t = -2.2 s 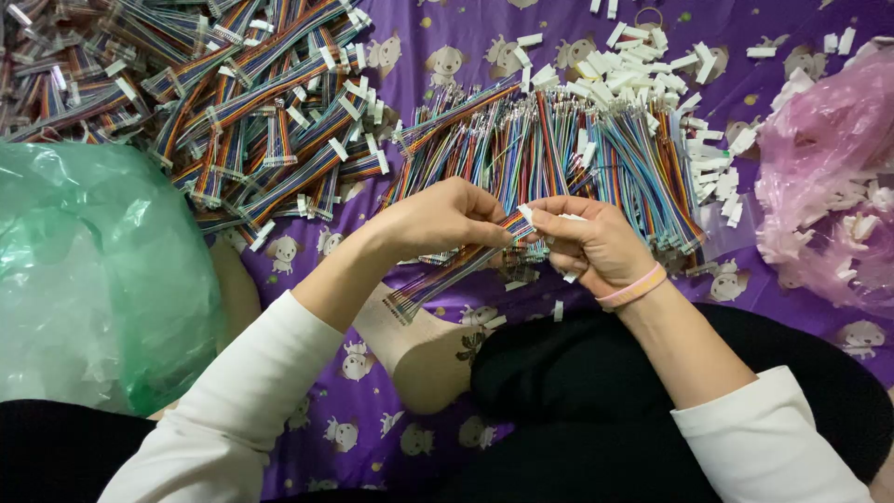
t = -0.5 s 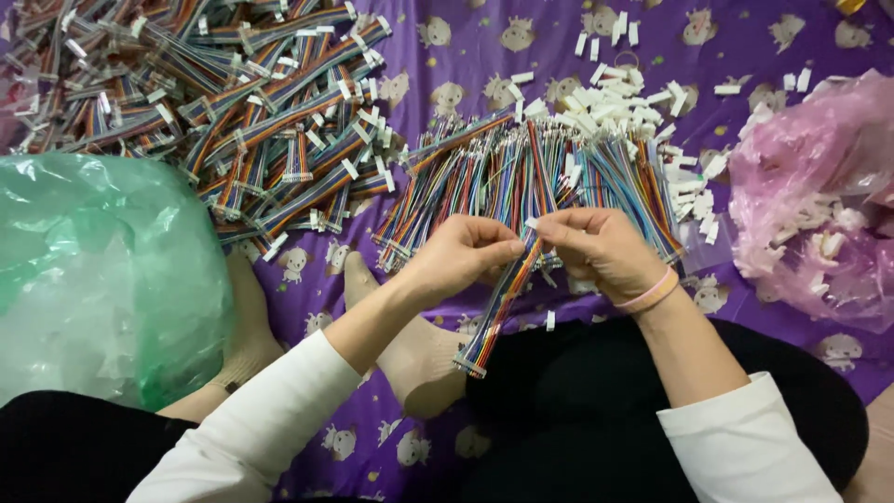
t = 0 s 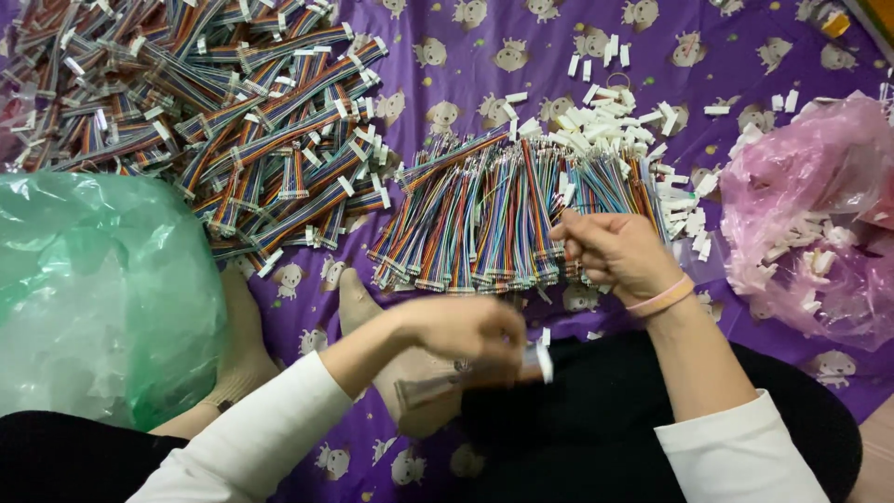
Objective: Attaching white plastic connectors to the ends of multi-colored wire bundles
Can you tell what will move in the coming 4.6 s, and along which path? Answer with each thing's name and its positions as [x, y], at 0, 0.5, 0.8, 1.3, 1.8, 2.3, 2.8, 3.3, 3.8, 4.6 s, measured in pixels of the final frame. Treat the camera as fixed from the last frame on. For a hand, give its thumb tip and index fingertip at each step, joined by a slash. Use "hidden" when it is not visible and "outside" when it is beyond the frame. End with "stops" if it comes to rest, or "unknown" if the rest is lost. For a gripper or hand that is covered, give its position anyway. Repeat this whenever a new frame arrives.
multi-colored wire bundle: [472, 377] [470, 427] stops
multi-colored wire bundle: hidden hidden [547, 214] [546, 214] [532, 200] [485, 223] [479, 233] [492, 305] [491, 308] [486, 310]
left hand: [526, 350]/[524, 358] [528, 260]/[518, 257] [544, 237]/[531, 238] [546, 222]/[544, 235] [530, 237]/[540, 240] [514, 216]/[523, 218] [470, 173]/[483, 170] [525, 263]/[520, 265] [526, 262]/[523, 265] [527, 271]/[522, 277]
right hand: [558, 218]/[551, 235] [610, 198]/[583, 203] [567, 216]/[565, 234] [556, 230]/[557, 241] [520, 263]/[523, 265] [516, 284]/[524, 288] [503, 288]/[503, 291] [526, 223]/[510, 245] [524, 229]/[519, 248] [518, 229]/[527, 260]

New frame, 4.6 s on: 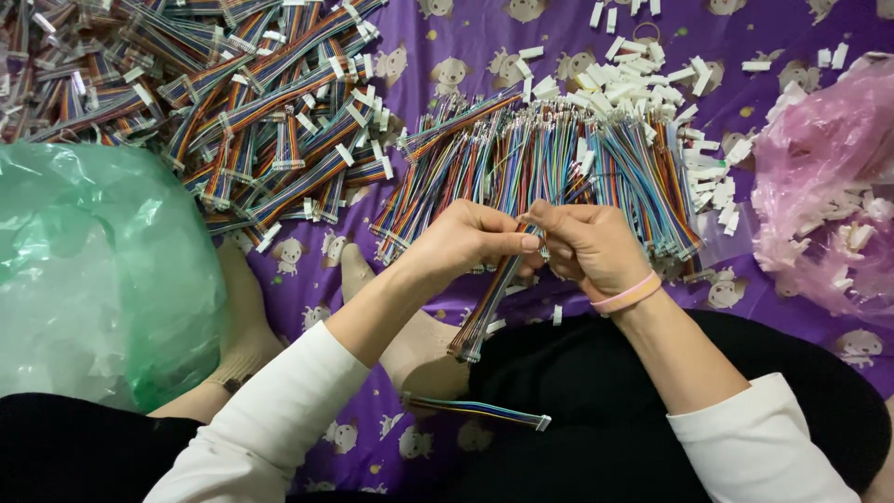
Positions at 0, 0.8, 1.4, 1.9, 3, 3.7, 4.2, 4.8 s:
multi-colored wire bundle: [493, 289] [496, 287] [476, 271] [487, 279] [468, 271] [455, 258] stops
handful of white plastic connectors: hidden [568, 234] [566, 248] [548, 234] [583, 261] [585, 259] [583, 259] [566, 237]
left hand: [538, 247]/[532, 254] [550, 256]/[554, 254] [529, 239]/[538, 236] [538, 253]/[545, 246] [522, 252]/[528, 247] [514, 253]/[515, 256] [509, 256]/[507, 260] [505, 256]/[502, 259]
right hand: [529, 202]/[538, 235] [552, 213]/[534, 192] [547, 230]/[519, 215] [541, 216]/[527, 205] [544, 221]/[533, 213] [541, 243]/[528, 227] [540, 242]/[528, 231] [529, 243]/[523, 233]

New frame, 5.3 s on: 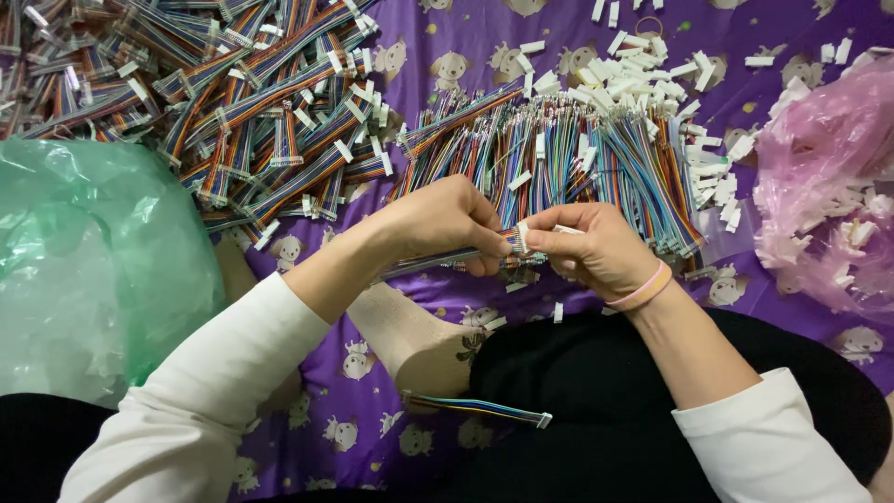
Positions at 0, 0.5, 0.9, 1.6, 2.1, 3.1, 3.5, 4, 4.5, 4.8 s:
multi-colored wire bundle: [450, 257] [446, 256] [450, 245] [438, 226] [254, 31] stops
multi-colored wire bundle: hidden hidden hidden hidden [534, 191] [529, 168] [529, 169] [509, 172] [503, 171] [482, 194]
handful of white plastic connectors: [567, 232] [567, 231] [561, 234] hidden hidden [582, 263] hidden hidden hidden hidden
left hand: [507, 249]/[504, 255] [509, 239]/[509, 251] [504, 239]/[503, 254] [500, 227]/[497, 231] [529, 243]/[490, 219] [523, 206]/[567, 200] [536, 213]/[524, 220] [528, 213]/[528, 222] [530, 201]/[537, 204] [476, 118]/[489, 128]
right hand: [526, 240]/[522, 230] [524, 232]/[525, 223] [515, 238]/[518, 224] [514, 220]/[515, 218] [549, 204]/[548, 216] [548, 241]/[544, 240] [534, 236]/[535, 260] [526, 233]/[523, 236] [519, 239]/[528, 252] [508, 267]/[509, 275]

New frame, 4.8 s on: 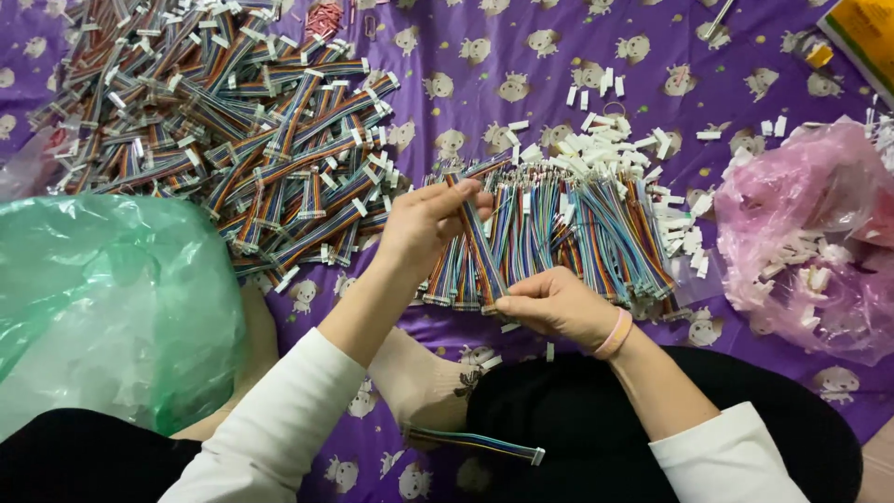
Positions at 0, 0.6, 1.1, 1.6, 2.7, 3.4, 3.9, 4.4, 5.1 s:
multi-colored wire bundle: [476, 243] [493, 317] [490, 320] [478, 316] [471, 316] [450, 298] stops
handful of white plastic connectors: hidden hidden hidden [539, 270] [559, 307] [567, 305] [567, 305] [565, 307] [559, 304]
left hand: [470, 181]/[481, 189] [525, 277]/[527, 280] [529, 283]/[530, 286] [524, 289]/[528, 287] [519, 303]/[525, 301] [501, 299]/[501, 302] [503, 299]/[502, 301] [501, 303]/[497, 304] [506, 294]/[501, 296]
right hand: [501, 308]/[502, 315] [528, 245]/[527, 268] [525, 248]/[519, 263] [533, 273]/[520, 246] [526, 286]/[518, 287] [533, 291]/[521, 279] [529, 289]/[519, 278] [524, 292]/[517, 283] [522, 277]/[516, 281]

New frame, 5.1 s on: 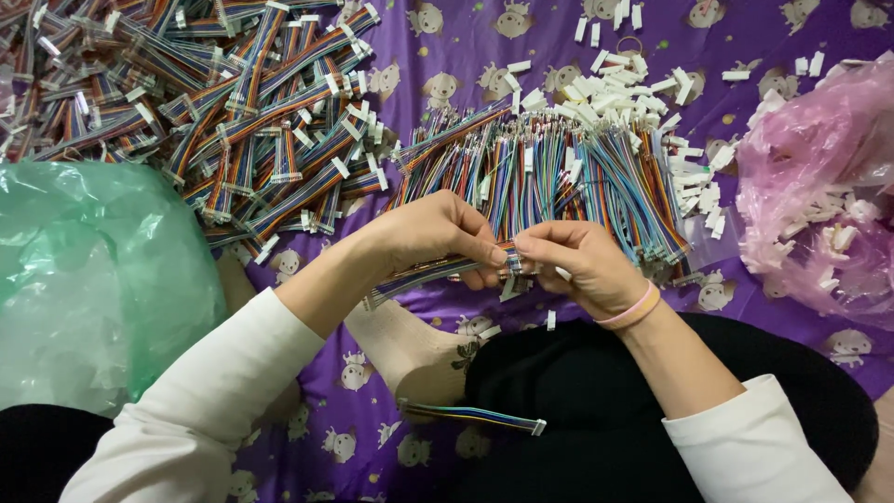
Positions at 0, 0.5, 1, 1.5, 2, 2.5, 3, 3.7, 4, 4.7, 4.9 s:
left hand: [505, 264]/[500, 266] [502, 259]/[499, 262] [509, 261]/[508, 264] [516, 254]/[516, 255] [509, 266]/[509, 264] [504, 280]/[502, 280] [501, 280]/[501, 282] [498, 276]/[496, 277] [502, 281]/[497, 282] [501, 271]/[497, 278] [502, 268]/[499, 273]
right hand: [522, 244]/[516, 248] [530, 234]/[507, 227] [525, 242]/[518, 244] [529, 232]/[522, 240] [524, 256]/[511, 232] [528, 258]/[516, 249] [525, 262]/[511, 252] [526, 266]/[513, 249] [520, 263]/[512, 247] [512, 260]/[508, 250] [513, 260]/[508, 253]

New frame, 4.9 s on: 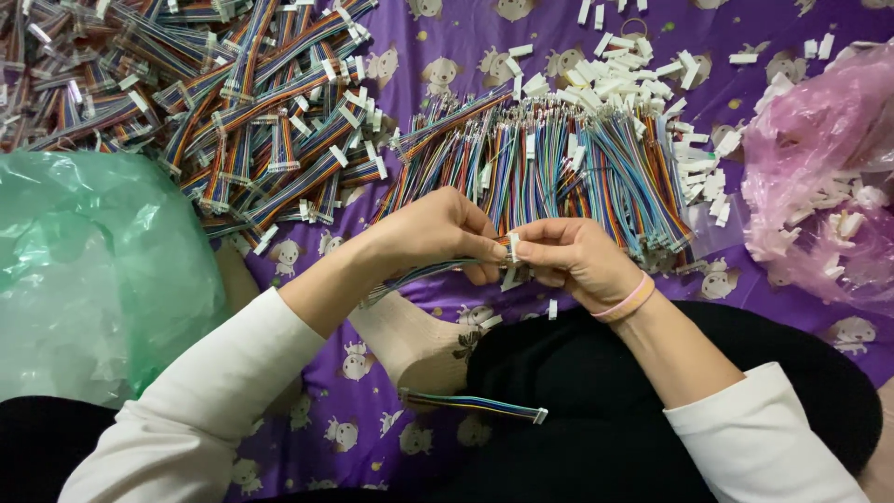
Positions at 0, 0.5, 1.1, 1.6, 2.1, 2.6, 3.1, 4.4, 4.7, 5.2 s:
multi-colored wire bundle: [439, 268] [441, 270] [449, 268] [440, 263] [445, 252] [293, 110] [264, 93] stops
multi-colored wire bundle: hidden hidden hidden hidden hidden hidden [510, 199] [527, 171] [506, 196] [487, 261]
left hand: [503, 256]/[500, 262] [504, 265]/[502, 263] [511, 247]/[516, 248] [500, 254]/[495, 271] [499, 242]/[482, 257] [342, 103]/[356, 89] [491, 247]/[467, 234] [525, 238]/[528, 235] [514, 229]/[517, 224] [524, 195]/[528, 205]
right hand: [514, 248]/[509, 241] [516, 254]/[511, 247] [522, 240]/[520, 231] [504, 255]/[505, 243] [508, 239]/[510, 228] [528, 228]/[532, 254] [524, 235]/[521, 256] [502, 260]/[508, 262] [515, 270]/[526, 274] [529, 234]/[527, 251]

